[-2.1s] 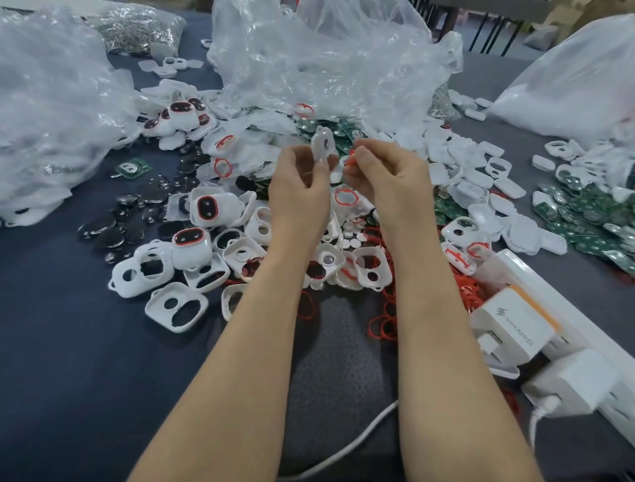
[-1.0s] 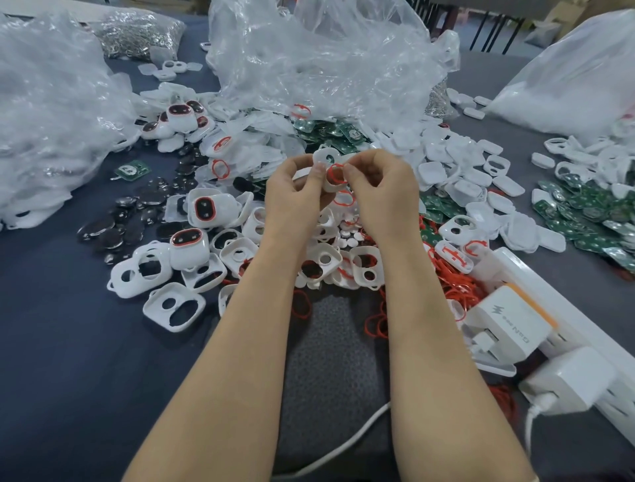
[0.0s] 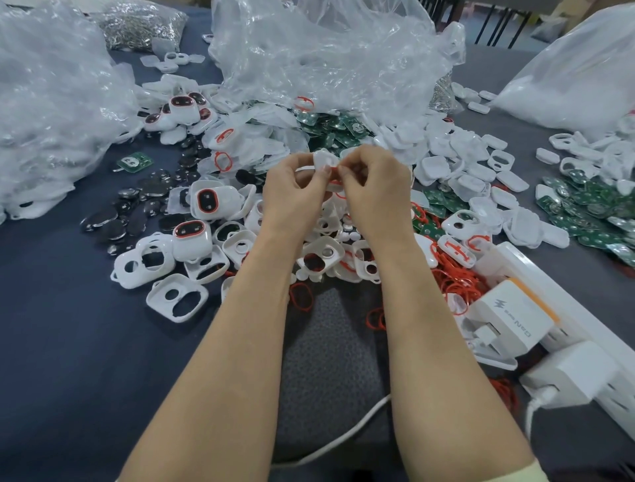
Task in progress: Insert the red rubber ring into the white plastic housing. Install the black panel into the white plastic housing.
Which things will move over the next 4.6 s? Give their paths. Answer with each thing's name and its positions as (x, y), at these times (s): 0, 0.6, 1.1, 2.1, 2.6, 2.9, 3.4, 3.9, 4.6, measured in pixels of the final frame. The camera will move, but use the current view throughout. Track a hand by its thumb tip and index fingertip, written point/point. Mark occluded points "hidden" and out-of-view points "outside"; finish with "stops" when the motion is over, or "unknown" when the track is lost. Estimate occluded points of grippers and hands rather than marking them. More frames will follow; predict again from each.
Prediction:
white plastic housing: (325, 164) (335, 156) (342, 150) (158, 126) (311, 159) (313, 157) (327, 161) (339, 170) (341, 173)
red rubber ring: (334, 177) (339, 167) (348, 155) (151, 115) (309, 156) (312, 153) hidden hidden hidden
black oval panel: hidden hidden hidden (221, 126) (349, 151) (340, 154) (335, 152) (338, 164) (340, 164)
left hand: (327, 167)/(329, 159) (328, 159)/(331, 146) (332, 149)/(326, 122) (139, 116)/(143, 114) (305, 163)/(305, 148) (308, 158)/(309, 146) (329, 166)/(337, 146) (335, 169)/(341, 165) (335, 156)/(343, 163)
right hand: (344, 166)/(338, 169) (346, 158)/(338, 168) (356, 148)/(354, 144) (227, 123)/(219, 119) (354, 157)/(357, 140) (347, 160)/(342, 143) (334, 155)/(338, 148) (343, 160)/(339, 154) (342, 163)/(344, 155)

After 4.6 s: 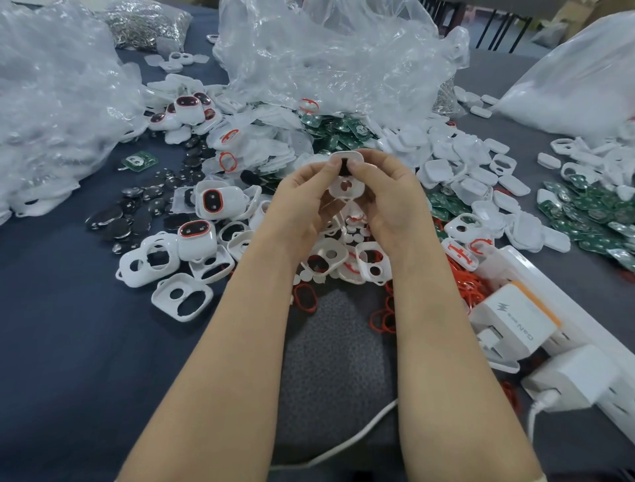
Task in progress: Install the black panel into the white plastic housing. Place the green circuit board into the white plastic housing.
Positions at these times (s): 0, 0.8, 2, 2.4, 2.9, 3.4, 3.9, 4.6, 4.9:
white plastic housing: (345, 175) (339, 168) (259, 138) (229, 140) (316, 167) (320, 168) (310, 163) (316, 164) (316, 166)
black oval panel: (344, 166) (338, 163) (255, 131) (226, 135) (314, 163) (319, 162) (306, 158) (313, 159) (312, 162)
translucent plastic insert: hidden hidden hidden (288, 125) (349, 142) (355, 151) (369, 156) hidden hidden
left hand: (339, 158)/(348, 165) (323, 156)/(333, 152) (253, 136)/(254, 126) (225, 139)/(223, 125) (308, 160)/(312, 152) (306, 155)/(315, 154) (303, 160)/(301, 153) (313, 166)/(300, 153) (312, 167)/(303, 154)
right hand: (346, 165)/(348, 158) (343, 166)/(345, 160) (306, 130)/(296, 117) (304, 116)/(297, 110) (355, 148)/(355, 142) (360, 166)/(363, 130) (372, 167)/(383, 147) (357, 224)/(355, 215) (354, 201)/(352, 202)

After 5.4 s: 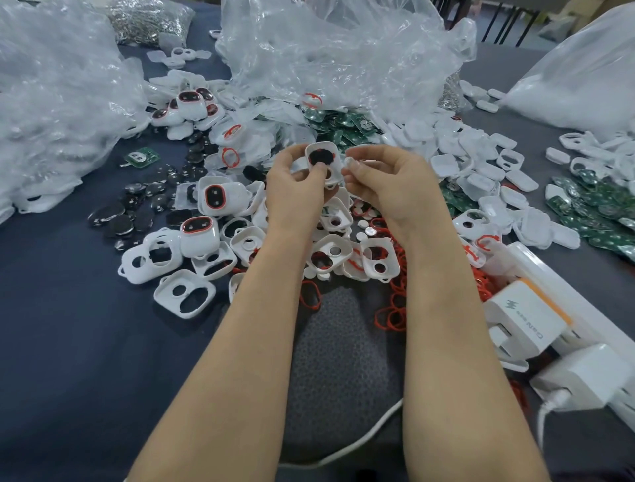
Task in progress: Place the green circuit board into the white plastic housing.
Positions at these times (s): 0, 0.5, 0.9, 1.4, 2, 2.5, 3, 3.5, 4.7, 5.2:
white plastic housing: (322, 162) (320, 162) (315, 158) (320, 156) (319, 154) (325, 154) (328, 156) (323, 160) (326, 163) (337, 174)
black oval panel: (320, 157) (318, 157) (313, 153) (318, 152) (316, 150) (322, 149) (326, 152) (320, 156) (325, 157) (335, 167)
translucent plastic insert: hidden hidden hidden hidden hidden hidden hidden hidden (369, 144) (348, 177)
small white button: (347, 163) (341, 152) (340, 154) (330, 164) hidden hidden hidden hidden hidden hidden
left hand: (321, 164)/(316, 148) (316, 162)/(313, 149) (315, 164)/(307, 149) (321, 166)/(311, 148) (320, 159)/(310, 148) (325, 164)/(319, 159) (326, 169)/(325, 161) (321, 170)/(316, 158) (310, 152)/(322, 158) (300, 139)/(338, 165)
right hand: (349, 166)/(345, 159) (345, 155)/(345, 153) (344, 157)/(343, 151) (333, 161)/(332, 160) (326, 155)/(338, 151) (331, 160)/(334, 158) (330, 161)/(335, 162) (406, 175)/(395, 168) (387, 143)/(384, 138) (353, 152)/(346, 148)

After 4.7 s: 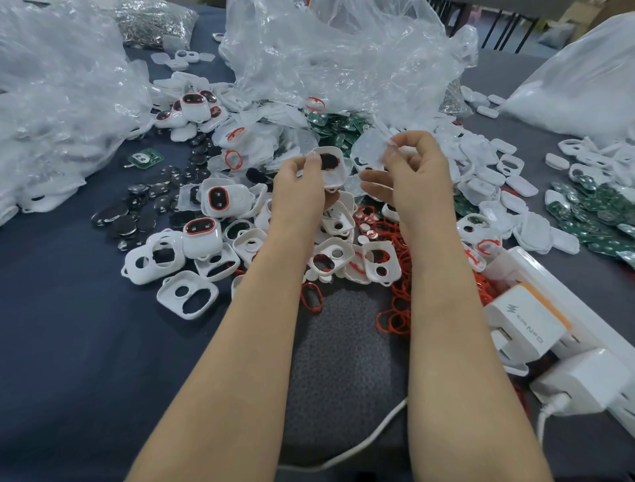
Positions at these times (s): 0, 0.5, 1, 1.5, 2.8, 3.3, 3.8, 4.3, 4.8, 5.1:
white plastic housing: (328, 167) (339, 178) (345, 180) (343, 177) (282, 159) (313, 163) (327, 171) (335, 177) (340, 180) (340, 181)
black oval panel: (327, 161) (337, 171) (344, 174) (340, 172) hidden hidden hidden hidden hidden hidden
translucent plastic insert: (371, 149) (350, 181) (346, 182) (343, 177) (282, 158) (313, 162) (327, 171) (335, 177) hidden hidden
green circuit board: hidden hidden hidden hidden hidden (357, 131) (355, 149) (352, 153) (341, 174) (340, 178)
left hand: (313, 156)/(324, 162) (302, 143)/(340, 169) (326, 155)/(348, 175) (338, 185)/(341, 172) (278, 153)/(280, 150) (307, 164)/(315, 152) (318, 165)/(329, 163) (314, 159)/(337, 167) (309, 152)/(341, 169) (309, 152)/(341, 171)
right hand: (389, 148)/(386, 143) (355, 156)/(348, 152) (347, 161)/(340, 158) (351, 164)/(346, 156) (330, 139)/(335, 151) (362, 144)/(364, 123) (367, 162)/(368, 147) (369, 150)/(363, 137) (354, 161)/(340, 156) (349, 163)/(337, 161)

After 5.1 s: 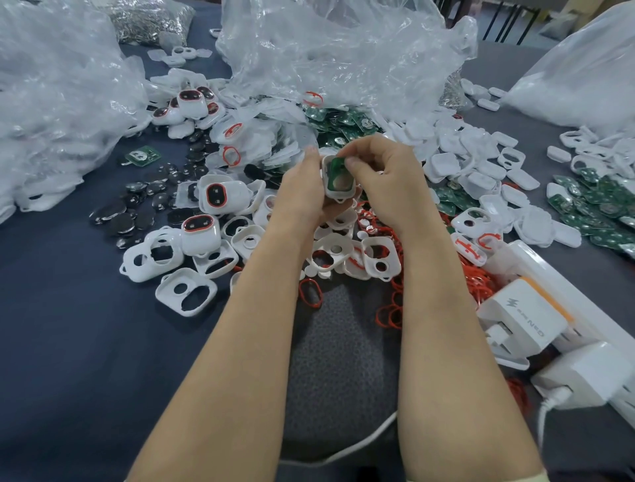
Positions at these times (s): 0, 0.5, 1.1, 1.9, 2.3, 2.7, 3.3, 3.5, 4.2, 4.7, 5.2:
white plastic housing: (339, 177) (338, 176) (338, 175) (337, 173) (340, 173) (344, 176) (343, 176) (342, 175) (304, 161) (312, 164) (311, 163)
green circuit board: (339, 174) (339, 173) (338, 172) (337, 170) (338, 170) (342, 172) (341, 172) (341, 171) (302, 159) (311, 162) (310, 161)
white back cover: hidden hidden hidden hidden hidden hidden hidden hidden (378, 181) (381, 172) (348, 195)
left hand: (307, 148)/(340, 166) (310, 150)/(339, 166) (334, 171)/(345, 163) (339, 175)/(346, 161) (343, 174)/(345, 159) (345, 176)/(351, 159) (345, 178)/(347, 161) (345, 179)/(347, 161) (304, 159)/(304, 149) (310, 162)/(313, 150) (309, 161)/(312, 148)
right hand: (348, 158)/(336, 156) (350, 156)/(335, 152) (344, 158)/(333, 148) (352, 151)/(344, 157) (345, 160)/(341, 167) (346, 162)/(344, 169) (346, 164)/(341, 169) (346, 165)/(343, 168) (396, 196)/(396, 181) (373, 160)/(385, 146) (352, 187)/(347, 181)

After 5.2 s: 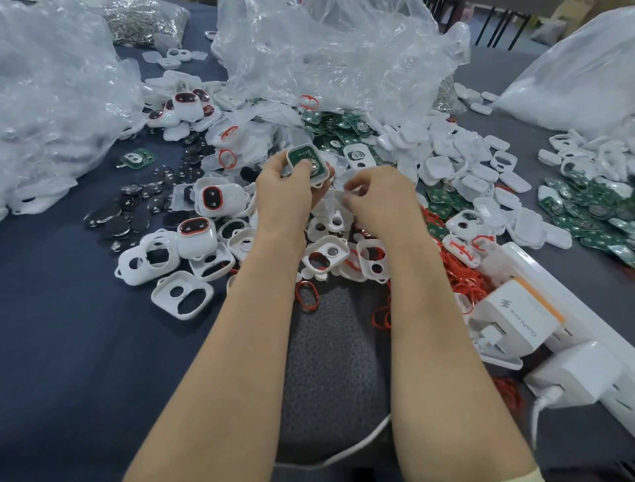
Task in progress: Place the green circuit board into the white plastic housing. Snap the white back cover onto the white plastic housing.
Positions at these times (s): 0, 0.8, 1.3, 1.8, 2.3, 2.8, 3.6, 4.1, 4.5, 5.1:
white plastic housing: (308, 165) (307, 163) (286, 146) (292, 152) (308, 159) (324, 173) (320, 172) (311, 168) (308, 166) (308, 163)
green circuit board: (307, 163) (306, 161) (285, 144) (291, 150) (308, 157) (323, 171) (319, 169) (310, 166) hidden hidden
white back cover: (344, 197) (348, 164) (343, 182) (345, 173) (347, 164) (357, 154) (368, 162) (327, 151) (313, 161) (305, 158)
left hand: (305, 164)/(308, 151) (304, 163)/(309, 151) (284, 147)/(285, 133) (291, 154)/(295, 142) (309, 161)/(314, 150) (308, 166)/(325, 163) (313, 172)/(324, 160) (301, 163)/(316, 154) (295, 161)/(308, 150) (289, 160)/(298, 139)
right hand: (348, 190)/(343, 183) (363, 170)/(356, 154) (364, 182)/(348, 168) (306, 184)/(316, 173) (354, 168)/(347, 147) (368, 156)/(369, 143) (380, 158)/(385, 148) (336, 159)/(340, 151) (323, 165)/(325, 163) (301, 168)/(320, 154)

